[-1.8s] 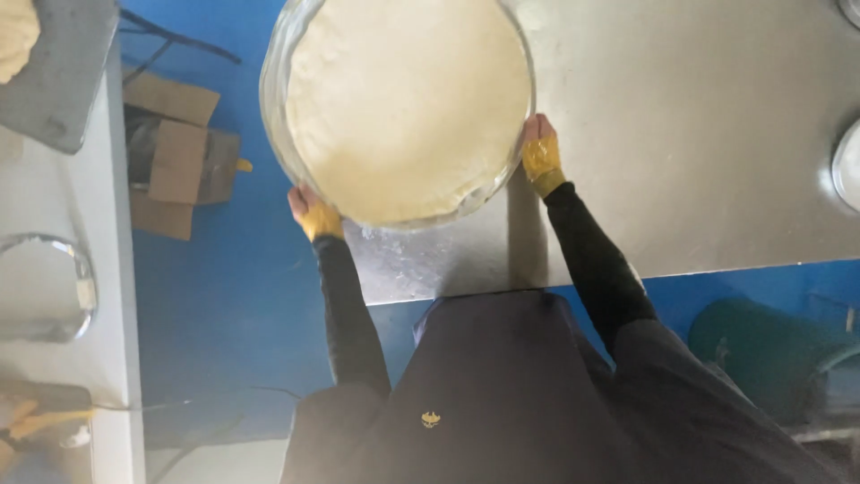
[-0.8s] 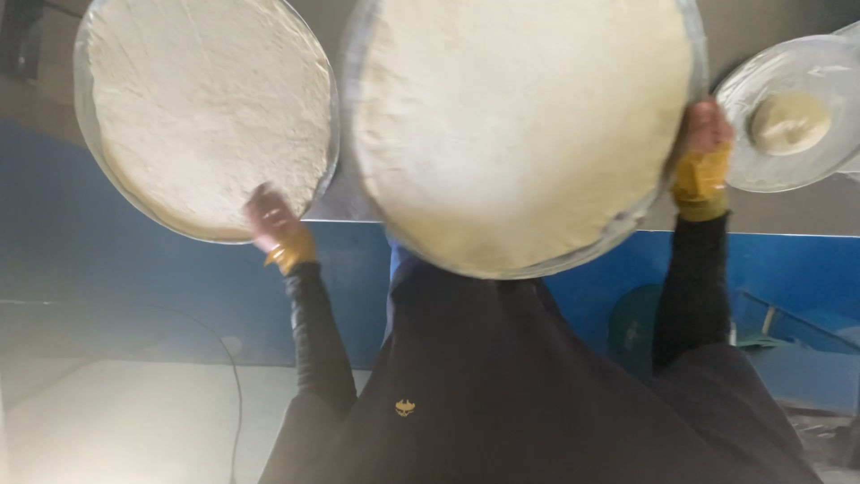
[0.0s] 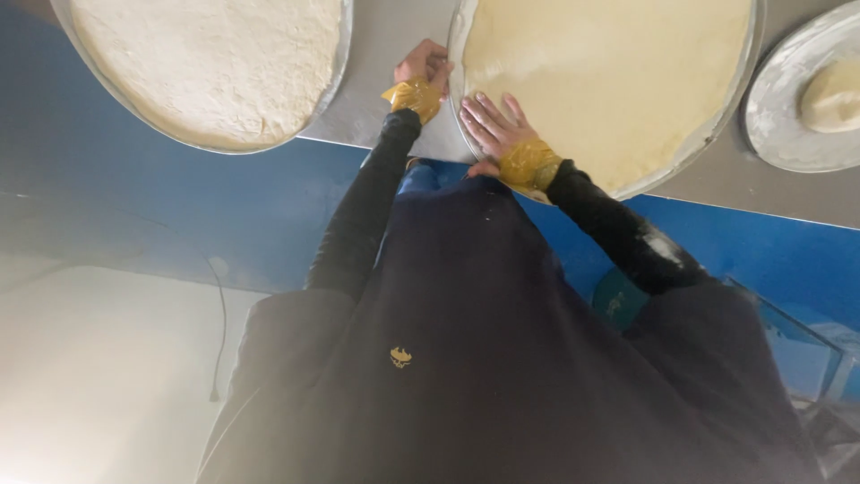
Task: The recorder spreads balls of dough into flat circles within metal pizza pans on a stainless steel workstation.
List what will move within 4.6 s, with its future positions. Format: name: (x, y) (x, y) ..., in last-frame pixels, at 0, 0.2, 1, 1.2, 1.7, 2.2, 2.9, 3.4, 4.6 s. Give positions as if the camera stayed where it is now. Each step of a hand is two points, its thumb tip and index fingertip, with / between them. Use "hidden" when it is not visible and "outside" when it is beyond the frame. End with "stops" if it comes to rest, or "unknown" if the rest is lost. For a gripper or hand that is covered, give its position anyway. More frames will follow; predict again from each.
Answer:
large metal pizza pan with smooth yellowish dough: (605, 74) (602, 74) (602, 70) (601, 70) (601, 76) (606, 76) (595, 56) (595, 65) (582, 53)
left hand: (449, 65)/(445, 57) (450, 63)/(446, 56) (453, 75)/(449, 67) (450, 75)/(449, 66) (450, 82)/(449, 74) (455, 85)/(451, 75) (460, 138)/(451, 131) (451, 116)/(447, 118) (441, 114)/(435, 115)
right hand: (468, 180)/(462, 112) (457, 161)/(457, 98) (452, 103)/(460, 46) (457, 80)/(463, 33) (458, 67)/(473, 14) (460, 45)/outside (441, 97)/(455, 22) (449, 102)/(456, 44) (424, 71)/(446, 6)

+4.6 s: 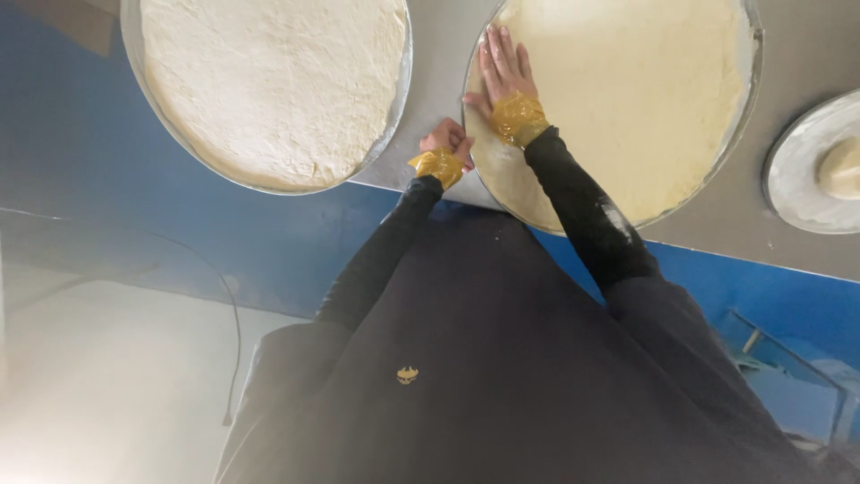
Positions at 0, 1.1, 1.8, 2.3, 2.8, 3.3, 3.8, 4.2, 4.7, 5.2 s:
left hand: (470, 139)/(464, 140) (466, 135)/(458, 139) (475, 146)/(468, 150) (484, 166)/(480, 168) (462, 131)/(458, 129) (464, 131)/(459, 130) (465, 136)/(463, 133) (467, 122)/(463, 123) (472, 154)/(464, 135) (470, 135)/(469, 133)
right hand: (460, 98)/(485, 40) (452, 105)/(477, 39) (461, 131)/(470, 74) (456, 127)/(470, 54) (466, 159)/(464, 101) (462, 114)/(476, 51) (473, 180)/(476, 114) (469, 152)/(476, 91) (462, 137)/(473, 72) (468, 146)/(479, 84)

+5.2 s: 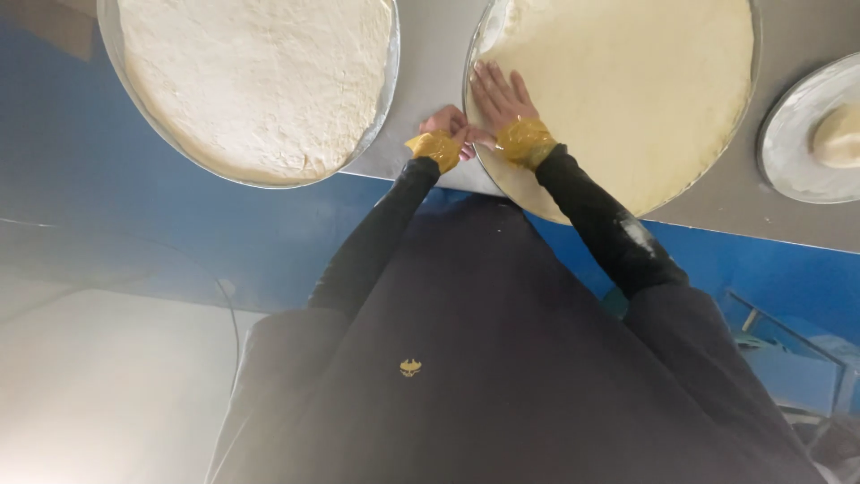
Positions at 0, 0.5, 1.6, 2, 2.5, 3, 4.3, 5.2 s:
large metal pizza pan with smooth yellowish dough: (611, 86) (611, 87) (607, 93) (577, 67) (569, 64) (556, 59) (557, 54) (610, 50)
left hand: (466, 127)/(465, 125) (472, 124)/(465, 126) (464, 142)/(457, 142) (433, 121)/(428, 123) (415, 36)/(410, 29) (417, 33)/(410, 32) (419, 63)/(413, 66) (462, 92)/(455, 88)
right hand: (464, 139)/(473, 74) (478, 81)/(492, 21) (463, 113)/(474, 54) (433, 66)/outside (419, 66)/outside (420, 26)/outside (405, 19)/outside (458, 79)/(470, 8)

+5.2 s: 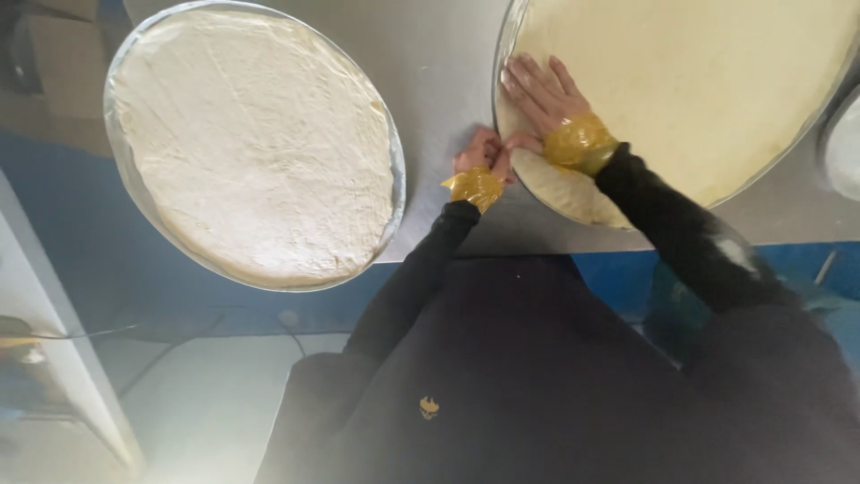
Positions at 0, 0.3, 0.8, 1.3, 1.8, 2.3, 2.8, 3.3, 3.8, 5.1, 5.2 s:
large metal pizza pan with smooth yellowish dough: (665, 91) (710, 58) (703, 40) (711, 39) (699, 53) (654, 48) (649, 53) (649, 52) (663, 70) (609, 112) (603, 114)
left hand: (506, 149)/(499, 146) (541, 155)/(535, 155) (552, 159)/(544, 158) (543, 116)/(539, 115) (542, 119)/(535, 120) (530, 148)/(511, 145) (504, 134)/(497, 129) (509, 134)/(497, 130) (515, 131)/(500, 126) (663, 206)/(673, 131) (677, 202)/(687, 129)
right hand: (504, 147)/(505, 75) (538, 166)/(528, 97) (536, 154)/(525, 91) (542, 125)/(540, 69) (528, 87)/(540, 21) (518, 171)/(505, 107) (500, 145)/(491, 84) (481, 109)/(484, 46) (559, 41)/outside (729, 137)/(756, 115) (718, 138)/(745, 115)

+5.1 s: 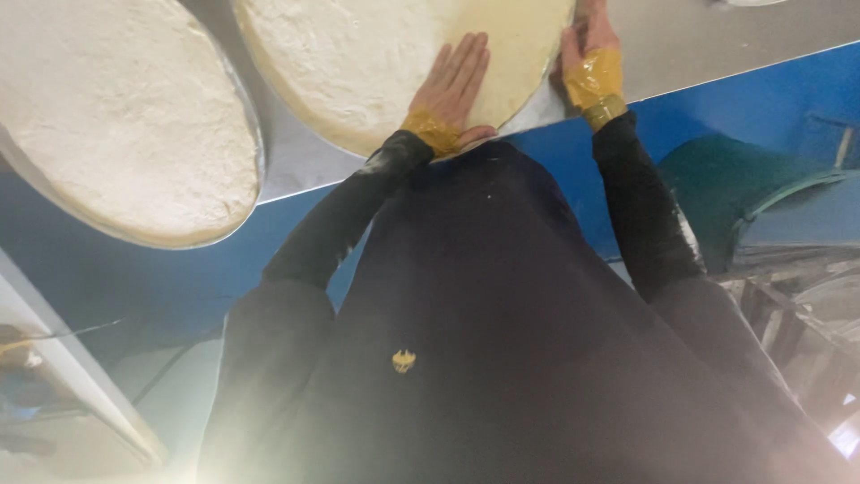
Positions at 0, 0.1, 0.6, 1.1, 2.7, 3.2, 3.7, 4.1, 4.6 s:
large metal pizza pan with smooth yellowish dough: (407, 54) (405, 57) (397, 62) (396, 53) (402, 20) (406, 19) (409, 34) (404, 42) (423, 53)
left hand: (497, 138)/(480, 52) (512, 130)/(497, 44) (542, 88)/(534, 17) (511, 81)/(486, 2) outside unknown

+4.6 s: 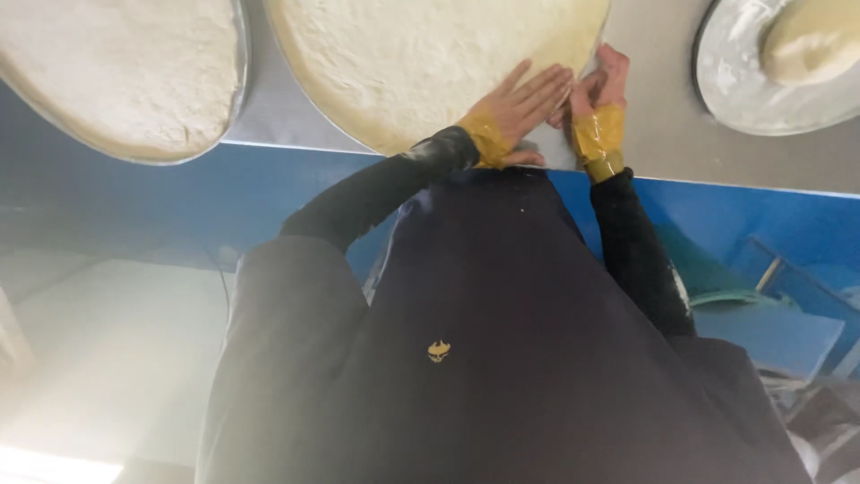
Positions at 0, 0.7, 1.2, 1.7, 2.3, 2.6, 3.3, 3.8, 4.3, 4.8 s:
large metal pizza pan with smooth yellowish dough: (437, 60) (444, 55) (443, 52) (447, 45) (442, 8) outside (403, 0) outside outside outside
left hand: (542, 163)/(565, 81) (476, 128)/(448, 35) (521, 83)/outside (565, 8)/outside outside (513, 51)/outside (493, 26)/outside (495, 27)/outside (496, 26)/outside outside
right hand: (576, 78)/(598, 43) (581, 71)/(607, 31) (576, 69)/(606, 34) (580, 70)/(607, 35) (580, 71)/(608, 36) (584, 59)/(613, 28) (546, 65)/(572, 35) (523, 68)/(544, 36) (525, 56)/(547, 20) (535, 43)/(558, 8)

